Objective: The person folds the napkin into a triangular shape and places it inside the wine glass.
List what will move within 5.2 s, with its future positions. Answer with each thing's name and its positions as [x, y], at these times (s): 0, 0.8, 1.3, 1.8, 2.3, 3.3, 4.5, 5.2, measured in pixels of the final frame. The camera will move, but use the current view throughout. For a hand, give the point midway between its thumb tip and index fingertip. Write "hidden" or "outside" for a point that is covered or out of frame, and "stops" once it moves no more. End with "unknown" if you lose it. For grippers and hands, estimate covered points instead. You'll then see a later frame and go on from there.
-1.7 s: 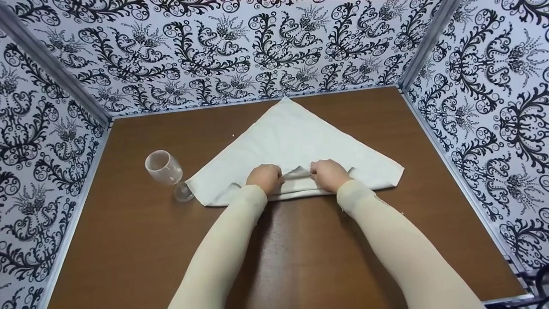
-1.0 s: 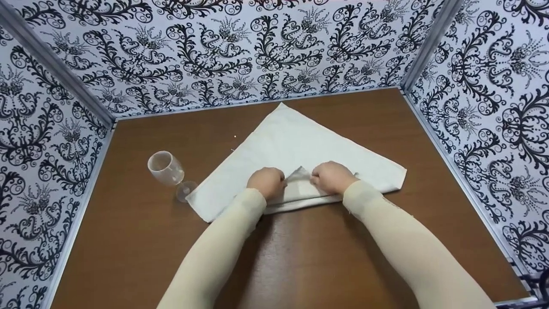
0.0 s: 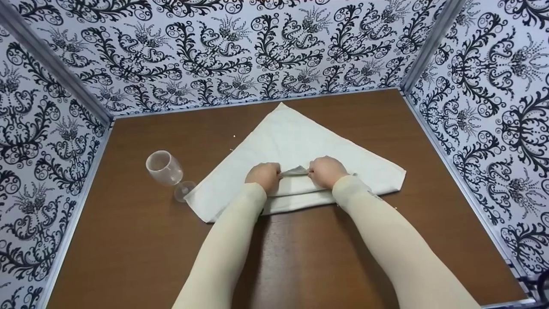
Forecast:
white cloth napkin: [293, 163] [293, 164] [293, 164] [295, 167] [297, 175] [297, 175] [297, 178] [297, 180]
left hand: [282, 180] [282, 180] [282, 180] [284, 183] [285, 170] [281, 177] [289, 169] [288, 173]
right hand: [312, 177] [311, 176] [311, 177] [314, 182] [313, 166] [312, 174] [310, 165] [310, 172]

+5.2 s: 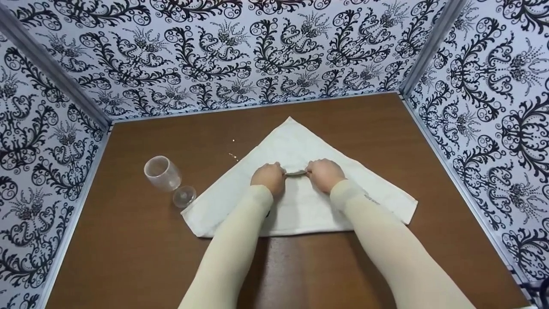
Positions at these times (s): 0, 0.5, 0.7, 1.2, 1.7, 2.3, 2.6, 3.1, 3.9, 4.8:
white cloth napkin: [297, 185] [296, 186] [296, 187] [296, 191] [295, 190] [295, 196] [297, 200] [296, 199] [296, 207] [297, 206]
left hand: [287, 177] [287, 179] [286, 180] [284, 168] [282, 172] [282, 178] [281, 168] [280, 174] [278, 170] [276, 166]
right hand: [309, 177] [309, 179] [309, 180] [309, 165] [307, 173] [309, 178] [308, 165] [306, 173] [307, 167] [305, 160]

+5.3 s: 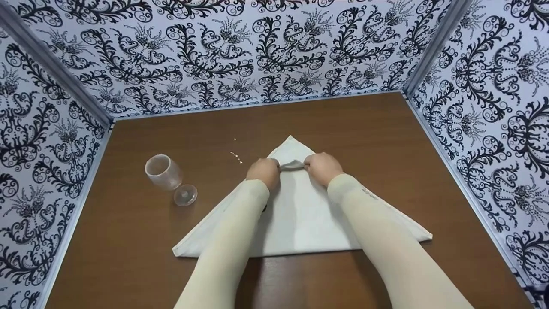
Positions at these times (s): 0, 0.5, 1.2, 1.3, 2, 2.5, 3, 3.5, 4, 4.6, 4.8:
left hand: [280, 173] [277, 160] [277, 159] [278, 155] [278, 151] [277, 157] [279, 166] [280, 165] [283, 170] [290, 187] [293, 197]
right hand: [307, 170] [305, 156] [308, 158] [309, 152] [309, 151] [307, 155] [309, 163] [311, 163] [306, 169] [306, 187] [310, 190]

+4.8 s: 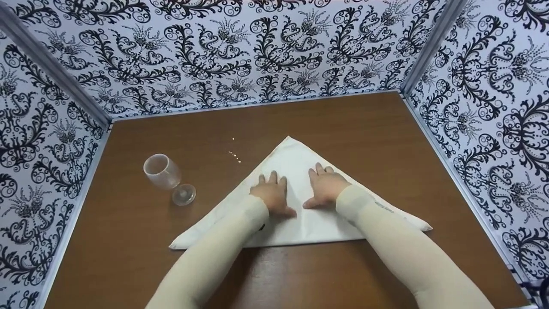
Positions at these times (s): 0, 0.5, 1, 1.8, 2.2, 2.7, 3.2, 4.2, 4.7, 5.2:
white cloth napkin: [295, 203] [295, 199] [294, 191] [294, 181] [295, 174] [295, 169] [295, 164] stops
left hand: [291, 196] [291, 199] [289, 200] [288, 192] [287, 190] [285, 186] [286, 180] [276, 178] [259, 180] [250, 180]
right hand: [308, 189] [313, 193] [317, 189] [316, 189] [318, 185] [316, 183] [314, 180] [324, 176] [333, 175] [348, 174]

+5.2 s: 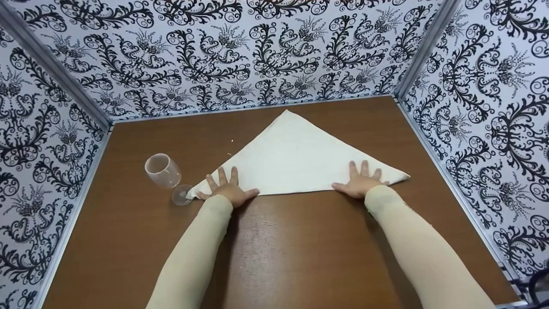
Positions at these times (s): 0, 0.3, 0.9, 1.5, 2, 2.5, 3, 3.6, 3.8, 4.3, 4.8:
right hand: [344, 174] [354, 174] [367, 173] [377, 172] [356, 172] [354, 173] unknown

